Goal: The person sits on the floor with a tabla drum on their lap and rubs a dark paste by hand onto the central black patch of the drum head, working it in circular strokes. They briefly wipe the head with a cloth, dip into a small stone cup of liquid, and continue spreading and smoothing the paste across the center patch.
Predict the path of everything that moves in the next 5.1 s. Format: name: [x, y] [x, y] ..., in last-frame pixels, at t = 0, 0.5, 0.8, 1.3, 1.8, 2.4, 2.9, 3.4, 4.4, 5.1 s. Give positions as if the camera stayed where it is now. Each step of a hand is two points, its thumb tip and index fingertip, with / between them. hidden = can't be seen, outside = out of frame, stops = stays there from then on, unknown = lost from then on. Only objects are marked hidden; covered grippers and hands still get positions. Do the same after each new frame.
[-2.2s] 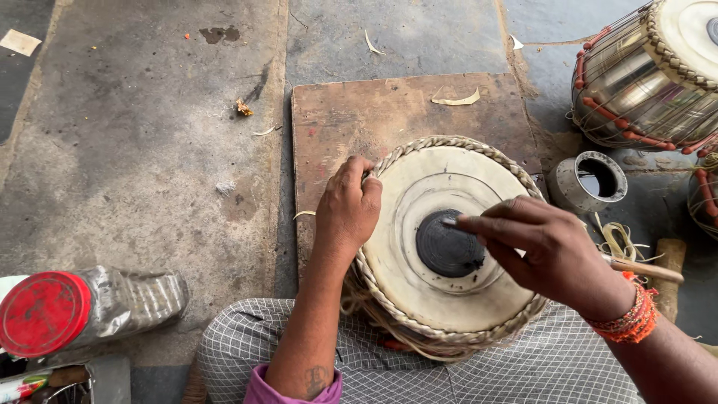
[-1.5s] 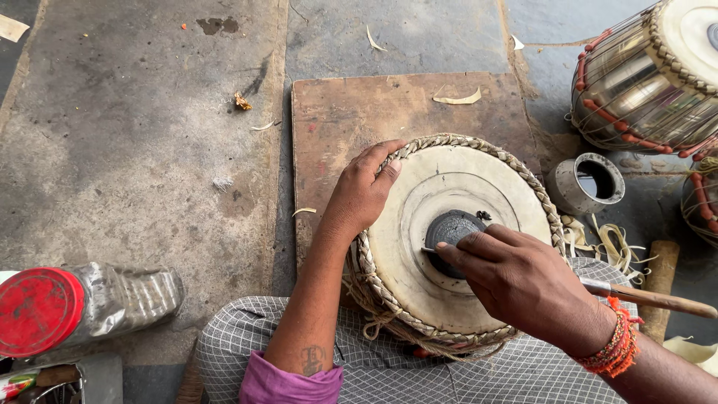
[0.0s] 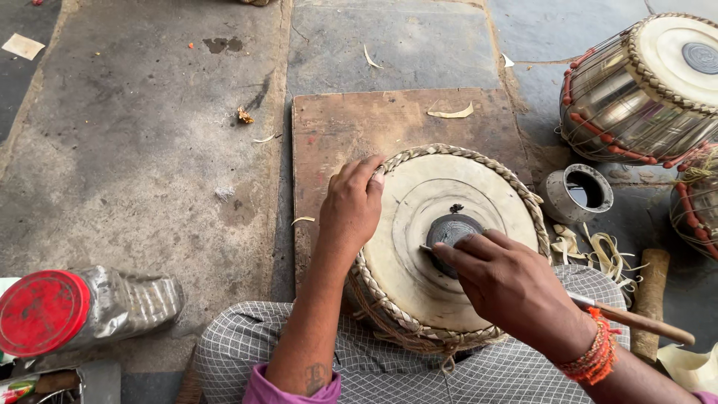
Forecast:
tabla drum with braided rim and black center patch: [447, 244] [445, 249] [445, 248] [439, 244] [440, 244] [439, 244] [439, 245] [438, 245] [427, 184] [420, 250]
long metal chisel with wooden handle: [570, 299] [586, 275] [591, 273] [592, 274] [579, 263] [575, 274] [578, 253] [564, 183] hidden [534, 247]
left hand: [382, 177]/[379, 156] [388, 175]/[383, 157] [388, 175]/[383, 158] [393, 175]/[381, 147] [383, 179]/[385, 150] [381, 178]/[382, 152] [377, 179]/[378, 154] [372, 181]/[373, 156] [372, 150]/[353, 113] [365, 292]/[341, 247]
right hand: [458, 270]/[438, 245] [472, 238]/[458, 220] [477, 238]/[455, 217] [489, 227]/[473, 213] [463, 241]/[444, 222] [462, 250]/[441, 227] [458, 243]/[440, 226] [543, 179]/[540, 159] [452, 195]/[492, 128] [514, 202]/[514, 190]

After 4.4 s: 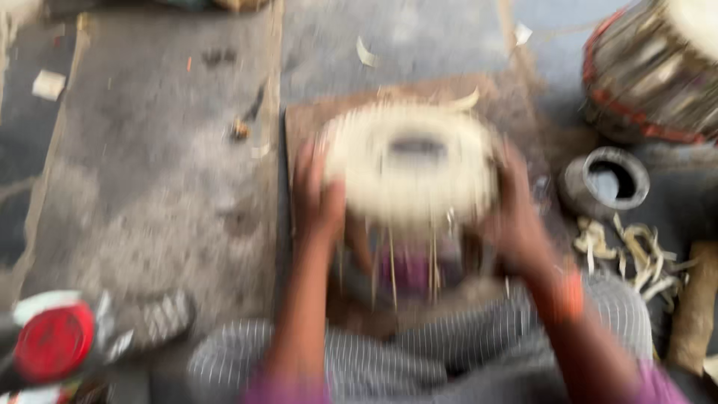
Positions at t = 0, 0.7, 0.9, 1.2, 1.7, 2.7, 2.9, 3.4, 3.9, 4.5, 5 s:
tabla drum with braided rim and black center patch: [409, 196] [408, 266] [401, 258] [403, 257] [398, 263] [397, 270] [401, 262] [411, 259] [421, 265] stops
small dark rubbing stone: hidden hidden hidden hidden [622, 190] [648, 152] [673, 137] [624, 171] [485, 203] [466, 213] [490, 246]
left hand: [348, 165]/[328, 125] [348, 313]/[323, 267] [337, 311]/[317, 268] [345, 310]/[325, 266] [322, 208]/[321, 175] [325, 216]/[330, 185] [327, 211]/[329, 180] [332, 200]/[314, 172] [377, 188]/[373, 155] [378, 182]/[375, 154] [373, 175]/[373, 152]
right hand: [436, 209]/[482, 128] [520, 204]/[522, 189] [483, 225]/[484, 217] [472, 226]/[476, 214] [609, 171]/[600, 165] [622, 142]/[638, 137] [664, 113]/[669, 134] [611, 167]/[613, 159] [480, 211]/[474, 197] [459, 217]/[449, 206] [479, 250]/[477, 238]

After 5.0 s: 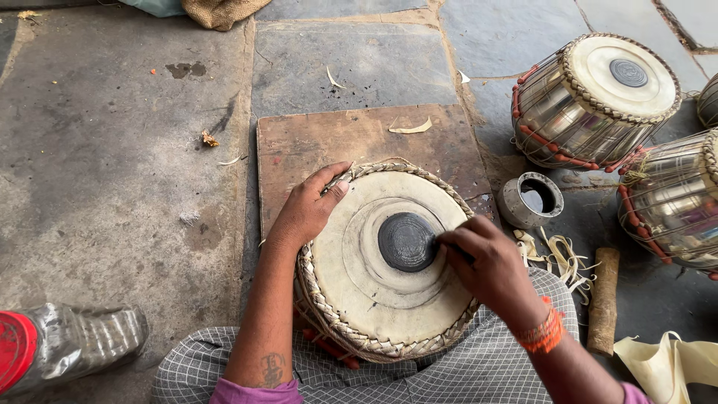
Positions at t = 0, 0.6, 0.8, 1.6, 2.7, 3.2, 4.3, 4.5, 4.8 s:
tabla drum with braided rim and black center patch: [389, 261] [393, 262] [398, 267] stops
small dark rubbing stone: [451, 245] [455, 245] [453, 221] [444, 228] [431, 216] [408, 218] [435, 225] [422, 226] [420, 235]
left hand: [347, 183]/[345, 164] [333, 198]/[299, 208] [362, 182]/[341, 157] [366, 197]/[358, 170] [368, 203]/[353, 177] [366, 204]/[352, 179] [357, 193]/[334, 165] [368, 204]/[352, 173] [367, 206]/[353, 175]
right hand: [442, 249]/[440, 238] [449, 247]/[449, 235] [448, 227]/[444, 212] [435, 232]/[433, 221] [427, 224]/[422, 211] [399, 223]/[391, 212] [429, 232]/[424, 220] [413, 234]/[408, 220] [412, 239]/[405, 226]

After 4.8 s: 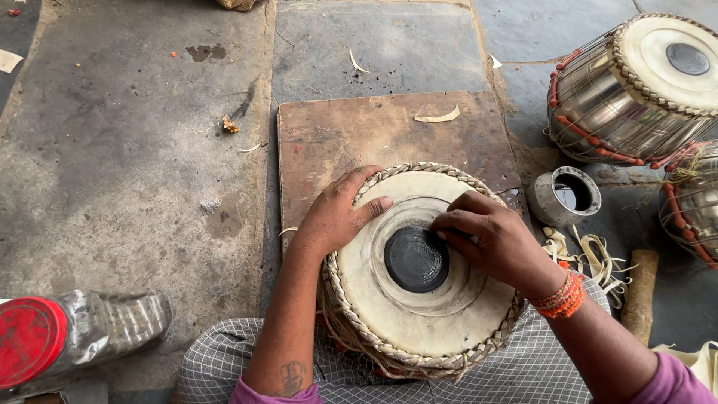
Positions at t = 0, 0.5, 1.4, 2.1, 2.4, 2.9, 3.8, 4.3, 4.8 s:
tabla drum with braided rim and black center patch: [423, 268] [419, 267] [427, 268] [423, 266] [417, 266] [419, 266] [412, 264] stops
small dark rubbing stone: [449, 233] [455, 306] [445, 236] [463, 300] [473, 231] [453, 241] [472, 236] [462, 239] [477, 255]
left hand: [392, 201]/[377, 167] [388, 199]/[372, 166] [393, 199]/[382, 164] [388, 195]/[378, 162] [366, 178]/[339, 176] [384, 199]/[375, 165] [360, 187]/[338, 168] [369, 184]/[370, 161] [358, 180]/[349, 162]
right hand: [440, 238]/[433, 223] [447, 309]/[444, 293] [438, 241]/[429, 230] [454, 303]/[452, 289] [465, 235]/[464, 223] [448, 248]/[441, 233] [461, 240]/[459, 227] [452, 242]/[445, 228] [462, 255]/[466, 244]

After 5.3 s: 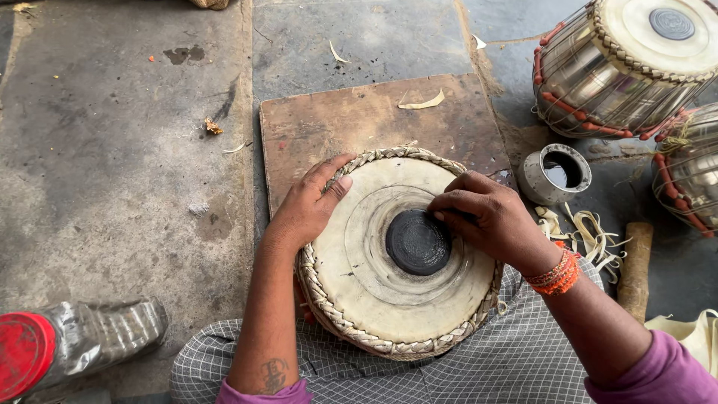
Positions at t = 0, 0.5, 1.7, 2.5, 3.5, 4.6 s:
small dark rubbing stone: [448, 214] [459, 273] [463, 238] [435, 198] [443, 200] [464, 221]
left hand: [350, 179]/[350, 155] [342, 177]/[344, 155] [342, 175]/[333, 161] [353, 181]/[352, 159] [363, 178]/[362, 155] [351, 172]/[337, 164]
right hand: [439, 219]/[432, 206] [447, 270]/[445, 258] [456, 239]/[460, 226] [428, 201]/[422, 189] [433, 205]/[429, 194] [454, 224]/[452, 213]

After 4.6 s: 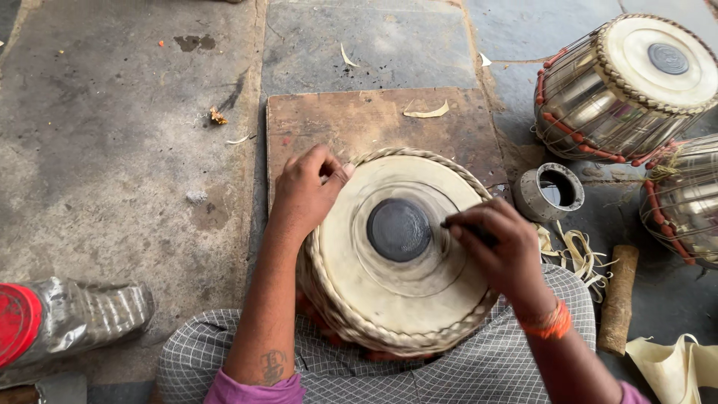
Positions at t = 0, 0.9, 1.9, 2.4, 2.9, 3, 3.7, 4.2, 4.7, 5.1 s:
tabla drum with braided rim and black center patch: [402, 251] [407, 258] [399, 259] [403, 257] [402, 257] [402, 257] [402, 257] [404, 258] [393, 260] [388, 258]
small dark rubbing stone: [462, 228] [450, 235] [453, 214] [431, 218] [439, 234] [447, 244] [453, 223] [431, 229] [444, 290] [459, 233]
left hand: [354, 172]/[340, 163] [372, 181]/[363, 159] [360, 180]/[357, 160] [365, 176]/[360, 157] [364, 176]/[359, 157] [365, 175]/[359, 157] [371, 187]/[361, 153] [372, 186]/[364, 155] [360, 184]/[355, 156] [337, 171]/[324, 164]
right hand: [452, 230]/[451, 219] [440, 239]/[438, 228] [446, 220]/[442, 207] [424, 225]/[420, 213] [430, 239]/[428, 227] [435, 250]/[435, 239] [443, 230]/[442, 218] [421, 235]/[414, 223] [430, 294]/[433, 282] [447, 236]/[449, 226]

